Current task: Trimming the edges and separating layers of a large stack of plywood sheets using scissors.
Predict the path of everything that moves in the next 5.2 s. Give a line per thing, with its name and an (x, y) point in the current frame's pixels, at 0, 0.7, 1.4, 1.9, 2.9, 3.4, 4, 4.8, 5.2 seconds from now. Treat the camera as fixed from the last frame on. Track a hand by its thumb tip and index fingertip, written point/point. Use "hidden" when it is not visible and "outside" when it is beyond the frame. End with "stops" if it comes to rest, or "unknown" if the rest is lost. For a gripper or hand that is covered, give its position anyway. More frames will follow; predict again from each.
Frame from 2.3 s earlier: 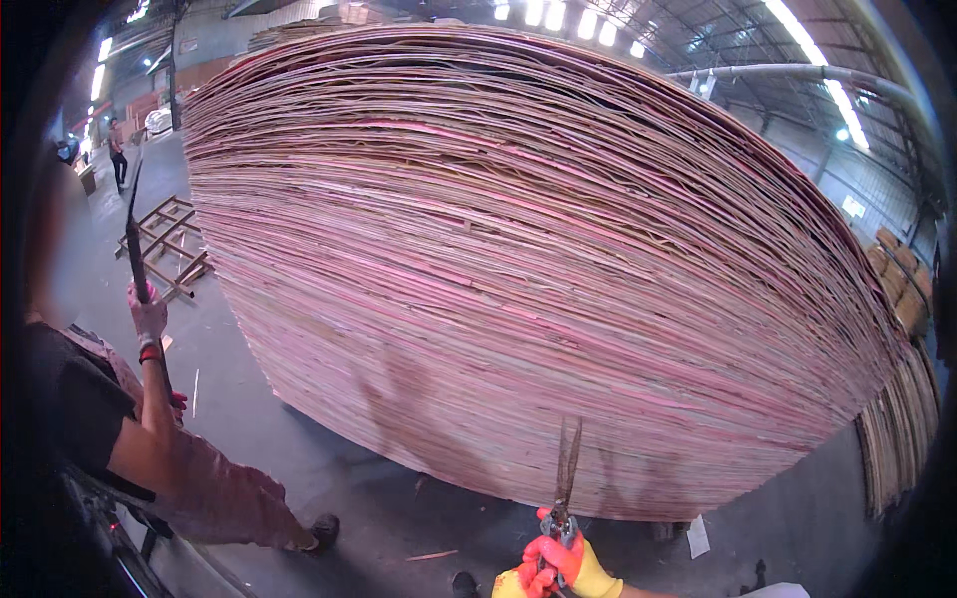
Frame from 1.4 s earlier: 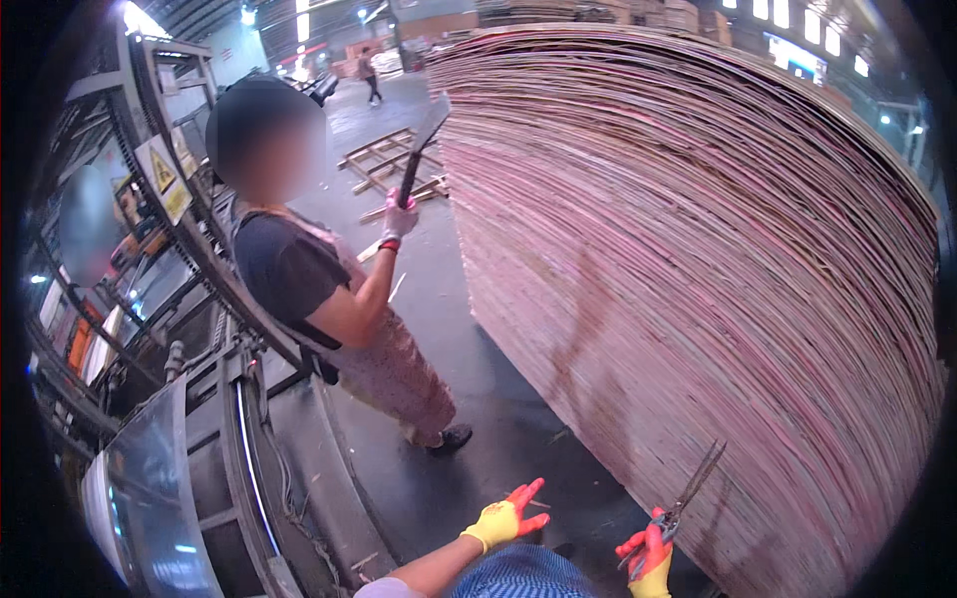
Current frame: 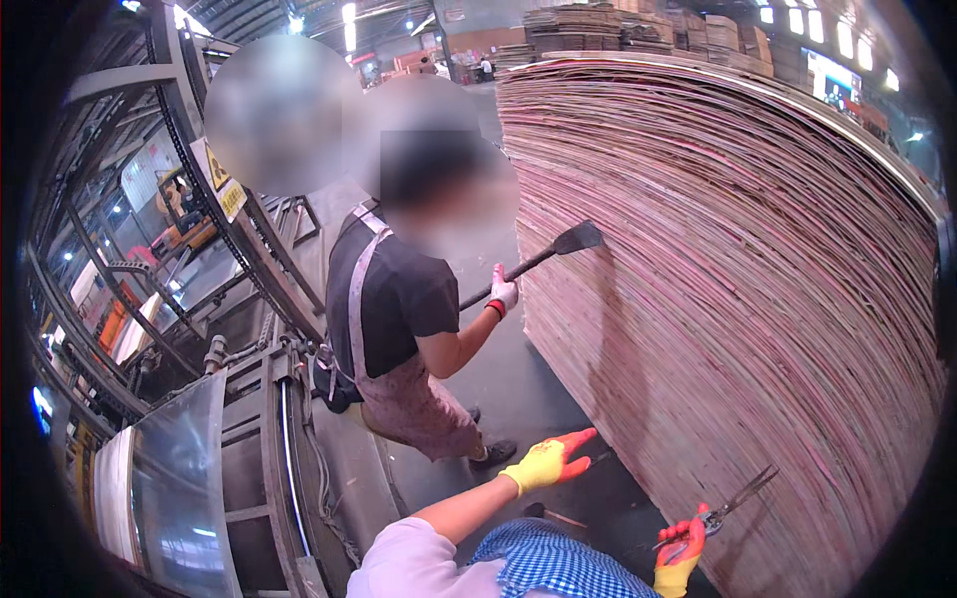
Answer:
long-bladed metal scissors: (718, 516) (716, 501) (751, 497) (759, 474) hidden hidden (728, 456) (573, 241) (559, 247)
left hand: (585, 465)/(591, 430) (585, 323)/(591, 300) (606, 347)/(595, 309) (613, 298)/(616, 263) (636, 336)/(636, 292) (618, 324)/(617, 285) (604, 275)/(599, 255) (576, 224)/(571, 199) (581, 220)/(580, 199)
right hand: (702, 520)/(706, 507) (688, 503)/(704, 495) (730, 498)/(749, 496) (752, 469)/(770, 470) unknown

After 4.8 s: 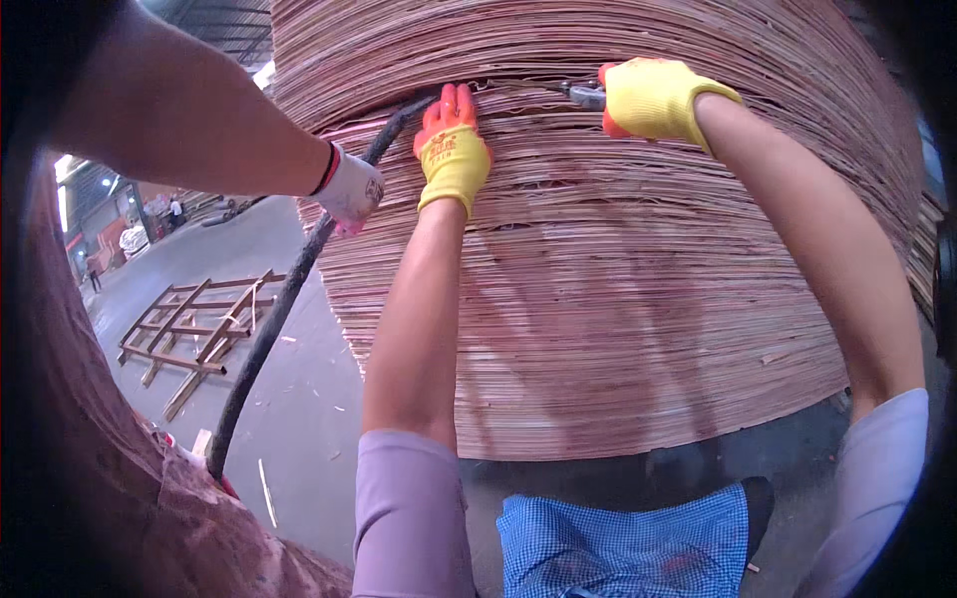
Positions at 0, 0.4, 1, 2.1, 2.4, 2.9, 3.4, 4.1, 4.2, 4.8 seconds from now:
long-bladed metal scissors: (570, 91) (563, 98) (521, 84) (529, 78) (534, 73) (551, 66) (523, 71) (695, 120) (643, 116) (570, 177)
left hand: (473, 139)/(462, 86) (478, 130)/(472, 89) (474, 122)/(470, 89) (472, 129)/(468, 78) (476, 123)/(471, 76) (467, 117)/(467, 67) (481, 122)/(475, 75) (610, 178)/(599, 161) (614, 188)/(613, 180) (585, 243)/(569, 219)
right hand: (625, 121)/(624, 105) (600, 141)/(621, 142) (557, 128)/(562, 117) (567, 100)/(576, 99) (568, 99)/(576, 93) (578, 93)/(578, 99) (562, 83)/(565, 76) (665, 157)/(651, 165) (614, 138)/(610, 147) (574, 271)/(555, 240)

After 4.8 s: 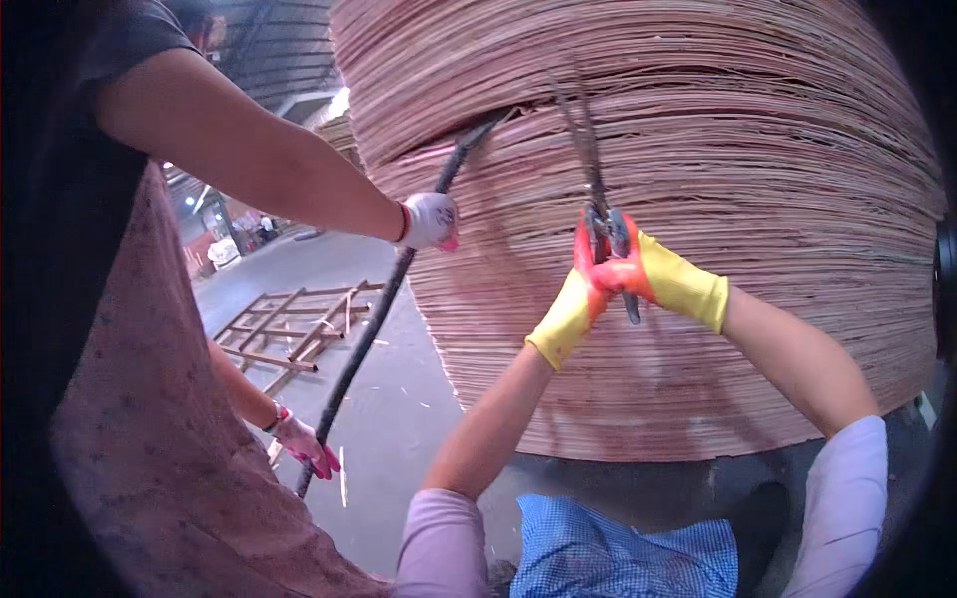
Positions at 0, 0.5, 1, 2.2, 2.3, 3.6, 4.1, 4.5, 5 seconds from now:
long-bladed metal scissors: (600, 197) (615, 185) (592, 99) (563, 108) (562, 108) (577, 101) (578, 101) (656, 216) (674, 233)
left hand: (618, 253)/(609, 232) (623, 272)/(599, 220) (557, 247)/(533, 177) (548, 247)/(521, 176) (548, 248)/(521, 176) (553, 248)/(522, 175) (548, 246)/(521, 175) (547, 250)/(517, 176) (588, 235)/(606, 185)
right hand: (598, 277)/(587, 252) (649, 237)/(636, 203) (653, 126)/(655, 122) (591, 119)/(595, 113) (592, 120)/(596, 114) (616, 117)/(624, 114) (621, 120)/(630, 118) (675, 240)/(673, 215) (700, 253)/(690, 215)

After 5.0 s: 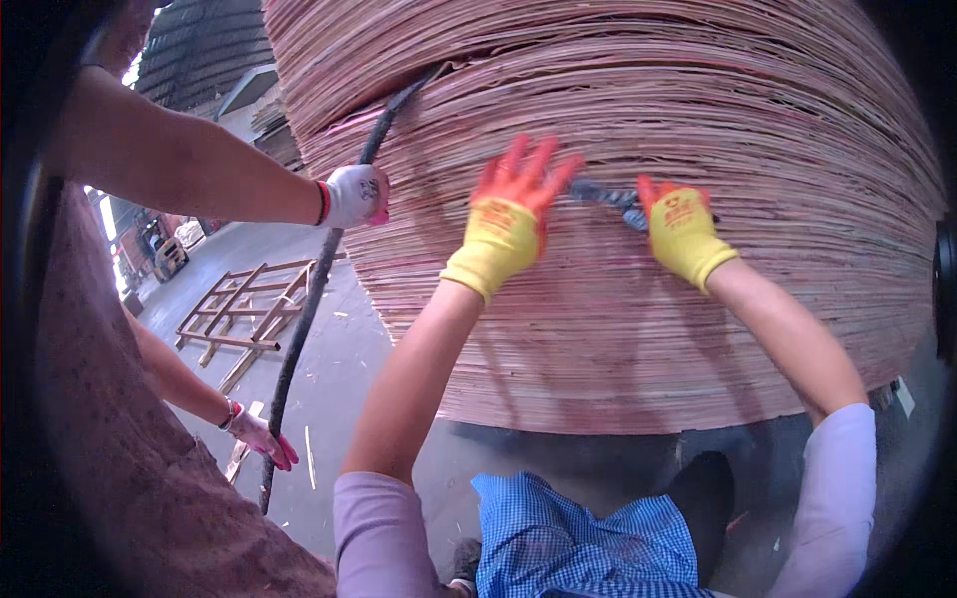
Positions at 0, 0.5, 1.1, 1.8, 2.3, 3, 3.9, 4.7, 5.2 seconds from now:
long-bladed metal scissors: (628, 200) (590, 90) (491, 62) (469, 64) (514, 61) (487, 61) (495, 55) (478, 62) (478, 64)
left hand: (525, 205)/(544, 148) (462, 170)/(450, 112) (469, 153)/(458, 111) (472, 159)/(454, 112) (468, 148)/(452, 112) (441, 100)/(442, 78) (438, 99)/(438, 76) (450, 109)/(438, 69) (442, 113)/(436, 70)
right hand: (658, 223)/(647, 180) (636, 124)/(637, 100) (554, 60)/(562, 49) (527, 104)/(526, 89) (545, 92)/(554, 99) (529, 82)/(540, 70) (514, 81)/(524, 77) (518, 72)/(528, 68) (514, 88)/(516, 77)

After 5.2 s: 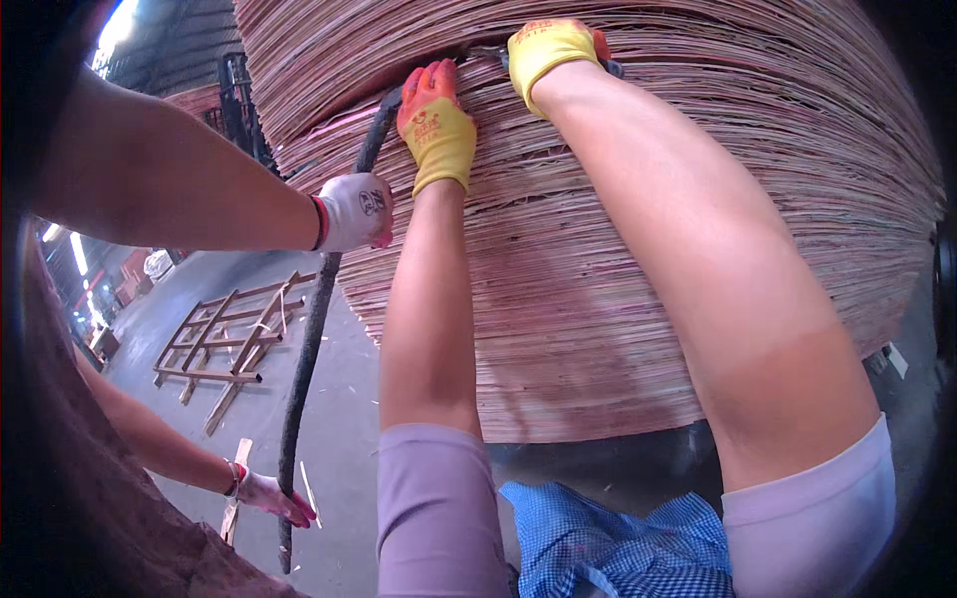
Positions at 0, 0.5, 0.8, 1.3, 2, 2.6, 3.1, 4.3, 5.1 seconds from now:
long-bladed metal scissors: (501, 57) (502, 57) (511, 48) (574, 76) (535, 44) (514, 52) (523, 47) (519, 48) (490, 44)
left hand: (453, 111)/(448, 62) (457, 109)/(451, 63) (470, 97)/(466, 55) (457, 100)/(453, 57) (462, 102)/(454, 56) (469, 111)/(449, 59) (464, 111)/(446, 61) (445, 99)/(437, 59) (456, 109)/(449, 61)
right hand: (543, 84)/(540, 72) (540, 65)/(543, 57) (558, 56)/(558, 52) (614, 106)/(636, 102) (559, 73)/(589, 77) (536, 73)/(567, 77) (555, 72)/(572, 75) (569, 61)/(580, 61) (538, 64)/(549, 52)

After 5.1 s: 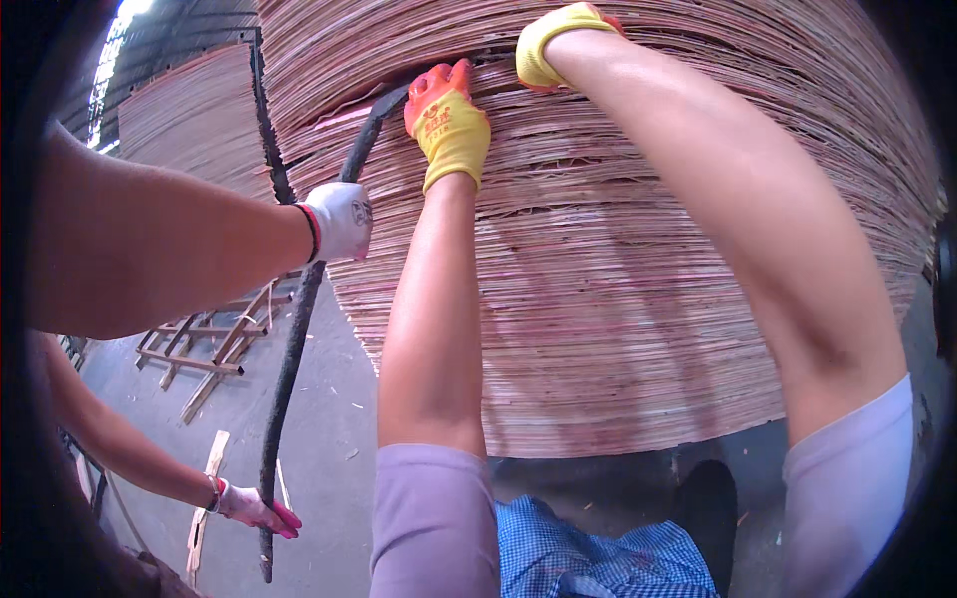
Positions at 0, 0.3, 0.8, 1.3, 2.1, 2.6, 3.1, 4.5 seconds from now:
long-bladed metal scissors: (513, 52) (518, 58) (522, 56) (683, 75) (637, 372) (695, 353) (694, 389) (632, 425)
left hand: (470, 114)/(468, 65) (471, 111)/(470, 65) (467, 107)/(472, 65) (464, 97)/(472, 64) (526, 286)/(513, 224) (648, 387)/(638, 365) (631, 429)/(633, 406) (632, 466)/(621, 444)
right hand: (559, 78)/(570, 67) (558, 79)/(564, 72) (547, 73)/(559, 69) (682, 114)/(704, 135) (625, 413)/(616, 381) (665, 400)/(660, 350) (699, 457)/(669, 379) (650, 458)/(652, 416)

